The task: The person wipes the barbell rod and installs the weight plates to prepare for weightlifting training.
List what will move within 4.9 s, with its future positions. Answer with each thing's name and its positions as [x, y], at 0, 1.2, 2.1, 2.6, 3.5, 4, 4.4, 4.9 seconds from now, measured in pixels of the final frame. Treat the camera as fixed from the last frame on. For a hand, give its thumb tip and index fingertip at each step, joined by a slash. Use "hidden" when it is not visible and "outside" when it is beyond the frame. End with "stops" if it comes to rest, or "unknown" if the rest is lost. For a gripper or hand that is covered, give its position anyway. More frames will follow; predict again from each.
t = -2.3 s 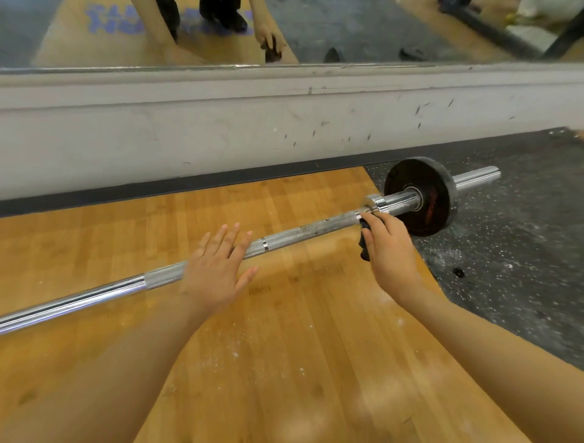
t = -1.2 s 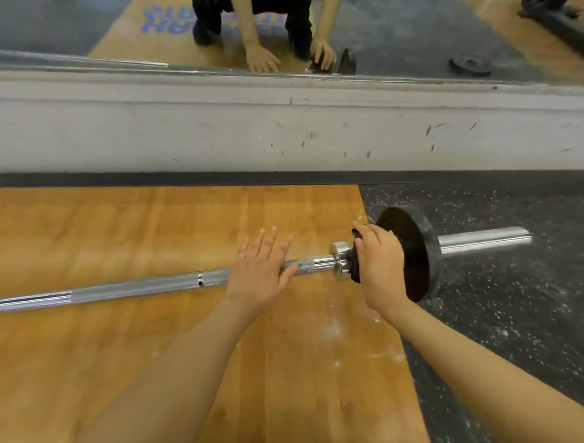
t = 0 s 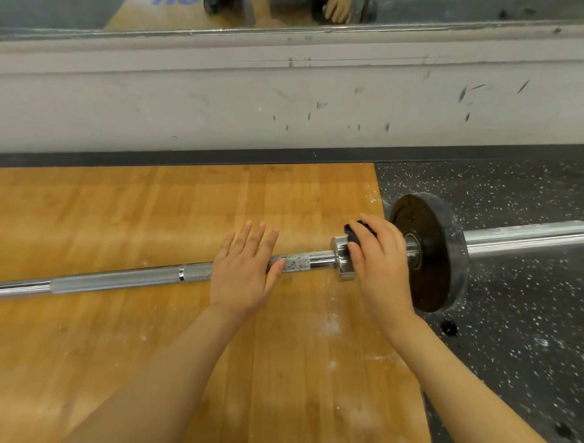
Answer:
steel barbell: [290, 263] [290, 263] [296, 262] [296, 262] [299, 304] [301, 314] stops
black weight plate: [429, 252] [429, 252] [429, 252] [434, 252] [447, 296] [450, 305] stops
dark wiping cloth: [358, 236] [329, 248] [374, 243] [375, 245] [381, 293] [385, 299] [377, 313] [375, 308]
left hand: [282, 253]/[270, 233] [277, 254]/[270, 230] [276, 252]/[268, 232] [277, 253]/[268, 235] [278, 289]/[266, 264] [279, 292]/[264, 276] stops
right hand: [355, 240]/[356, 223] [323, 257]/[329, 233] [372, 246]/[379, 227] [365, 247]/[382, 226] [383, 303]/[387, 272] [387, 301]/[384, 281] [361, 327]/[371, 290] [349, 323]/[368, 285]

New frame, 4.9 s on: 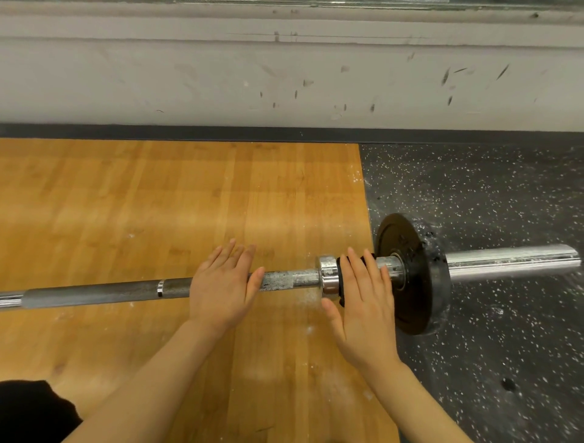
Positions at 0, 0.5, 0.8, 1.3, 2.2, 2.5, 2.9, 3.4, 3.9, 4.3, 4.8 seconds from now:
steel barbell: [283, 279] [280, 279] [280, 276] [281, 279] [283, 277] [282, 275] [280, 273] [279, 272] [279, 278] [281, 292] [277, 324]
black weight plate: [413, 273] [415, 273] [417, 270] [417, 266] [414, 270] [416, 266] [414, 264] [410, 263] [412, 269] [415, 283] [434, 309]
dark wiping cloth: [347, 276] [357, 270] [352, 257] [345, 248] [350, 271] [346, 259] [345, 256] [308, 256] [310, 267] [312, 271] [368, 292]
left hand: [260, 259]/[247, 251] [259, 260]/[245, 253] [258, 256]/[246, 252] [257, 259]/[246, 256] [260, 259]/[247, 259] [260, 256]/[248, 253] [260, 253]/[247, 252] [259, 253]/[248, 250] [258, 261]/[246, 253] [258, 276]/[247, 263] [255, 283]/[241, 263]
right hand: [322, 288]/[343, 256] [339, 271]/[363, 249] [336, 257]/[359, 224] [342, 240]/[347, 224] [351, 280]/[354, 256] [349, 246]/[353, 240] [357, 231]/[354, 253] [304, 248]/[314, 232] [302, 268]/[317, 243] [299, 261]/[316, 262] [362, 279]/[366, 261]

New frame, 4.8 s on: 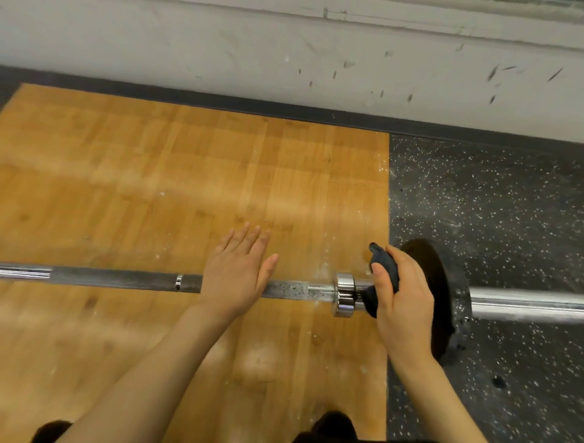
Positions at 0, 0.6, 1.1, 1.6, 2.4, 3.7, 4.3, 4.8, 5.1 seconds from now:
steel barbell: [290, 290] [288, 299] [286, 309] [293, 306] [294, 305] [291, 303] [289, 313] [298, 345] [298, 345]
black weight plate: [440, 298] [431, 312] [430, 323] [430, 320] [436, 316] [435, 316] [436, 327] [441, 364] [441, 365]
dark wiping cloth: [381, 273] [324, 287] [325, 291] [352, 300] [377, 294] [365, 300] [372, 314] [375, 346] [361, 347]
left hand: [275, 250]/[263, 232] [278, 256]/[269, 242] [279, 266]/[267, 252] [280, 264]/[268, 247] [280, 258]/[269, 243] [279, 259]/[268, 245] [278, 274]/[270, 264] [300, 300]/[294, 282] [302, 301]/[296, 283]
right hand: [377, 259]/[382, 245] [311, 289]/[322, 267] [317, 282]/[329, 257] [352, 300]/[357, 274] [358, 293]/[381, 277] [375, 292]/[370, 286] [372, 315]/[376, 298] [377, 352]/[376, 326] [368, 333]/[366, 321]

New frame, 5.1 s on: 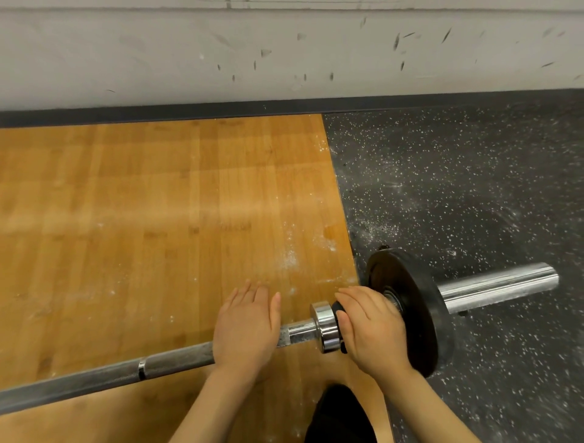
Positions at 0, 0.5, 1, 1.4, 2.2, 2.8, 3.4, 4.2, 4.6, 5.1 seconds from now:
steel barbell: [283, 335] [284, 332] [285, 333] [282, 325] [281, 306] [276, 289] [282, 300] [286, 303] [289, 305] [286, 298]
black weight plate: [412, 311] [410, 309] [410, 310] [405, 303] [395, 282] [386, 262] [395, 276] [399, 282] [400, 284] [395, 272]
dark wiping cloth: [340, 318] [336, 305] [315, 307] [318, 303] [473, 250] [412, 256] [413, 247] [403, 234] [406, 242] [389, 217]
left hand: [275, 292]/[267, 277] [277, 287]/[266, 278] [279, 287]/[265, 275] [278, 281]/[264, 269] [357, 286]/[345, 266] [349, 261]/[334, 245] [354, 278]/[343, 255] [357, 284]/[348, 258] [357, 286]/[348, 263] [354, 274]/[343, 252]
right hand: [343, 302]/[340, 293] [346, 284]/[334, 287] [315, 317]/[310, 293] [312, 305]/[312, 291] [497, 236]/[476, 212] [405, 266]/[413, 239] [409, 245]/[392, 224] [412, 203]/[372, 222] [420, 206]/[375, 230] [389, 196]/[366, 209]

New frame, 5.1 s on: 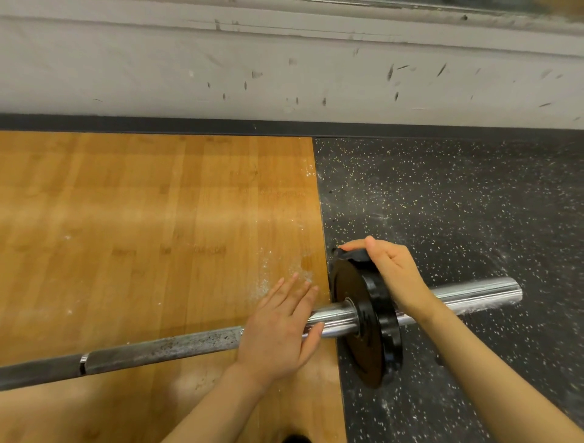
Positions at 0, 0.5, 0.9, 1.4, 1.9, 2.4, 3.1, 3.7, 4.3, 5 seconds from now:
steel barbell: [246, 337] [239, 315] [236, 305] [234, 299] [238, 291] [231, 261] [230, 263] [228, 252] [221, 213] [224, 210]
black weight plate: [366, 318] [356, 298] [354, 285] [352, 279] [352, 271] [344, 240] [341, 241] [338, 229] [325, 189] [323, 185]
dark wiping cloth: [361, 258] [370, 292] [361, 272] [360, 263] [393, 250] [364, 194] [358, 226] [362, 242] [370, 164] [328, 162]
left hand: [321, 318]/[314, 290] [317, 287]/[307, 260] [314, 268]/[302, 246] [312, 268]/[304, 239] [316, 294]/[307, 261] [306, 249]/[296, 227] [306, 250]/[300, 222] [303, 232]/[295, 209] [287, 183]/[274, 162] [277, 199]/[262, 177]
right hand: [363, 237]/[339, 248] [380, 300]/[365, 275] [365, 277]/[355, 250] [362, 266]/[354, 240] [407, 240]/[400, 214] [374, 189]/[364, 172] [356, 233]/[352, 205] [365, 250]/[370, 223] [376, 163]/[379, 140] [331, 162]/[327, 144]

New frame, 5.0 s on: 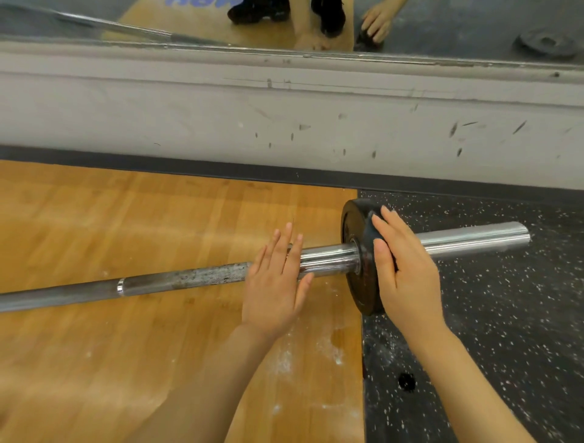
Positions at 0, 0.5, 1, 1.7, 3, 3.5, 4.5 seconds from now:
steel barbell: [251, 271] [250, 271] [250, 258] [251, 243] [259, 270] [281, 318] [300, 339]
black weight plate: [365, 256] [365, 257] [364, 242] [353, 226] [370, 255] [395, 312] [412, 344]
dark wiping cloth: [373, 236] [374, 250] [427, 244] [375, 239] [468, 270] [432, 294] [415, 317]
left hand: [310, 267]/[297, 237] [308, 267]/[297, 238] [307, 244]/[295, 217] [301, 220]/[292, 197] [312, 263]/[295, 228] [399, 262]/[385, 220] [419, 323]/[412, 277]
right hand: [377, 238]/[373, 213] [377, 255]/[375, 225] [435, 249]/[439, 222] [374, 250]/[384, 221] [477, 275]/[484, 246] [436, 302]/[434, 269] [424, 320]/[413, 298]

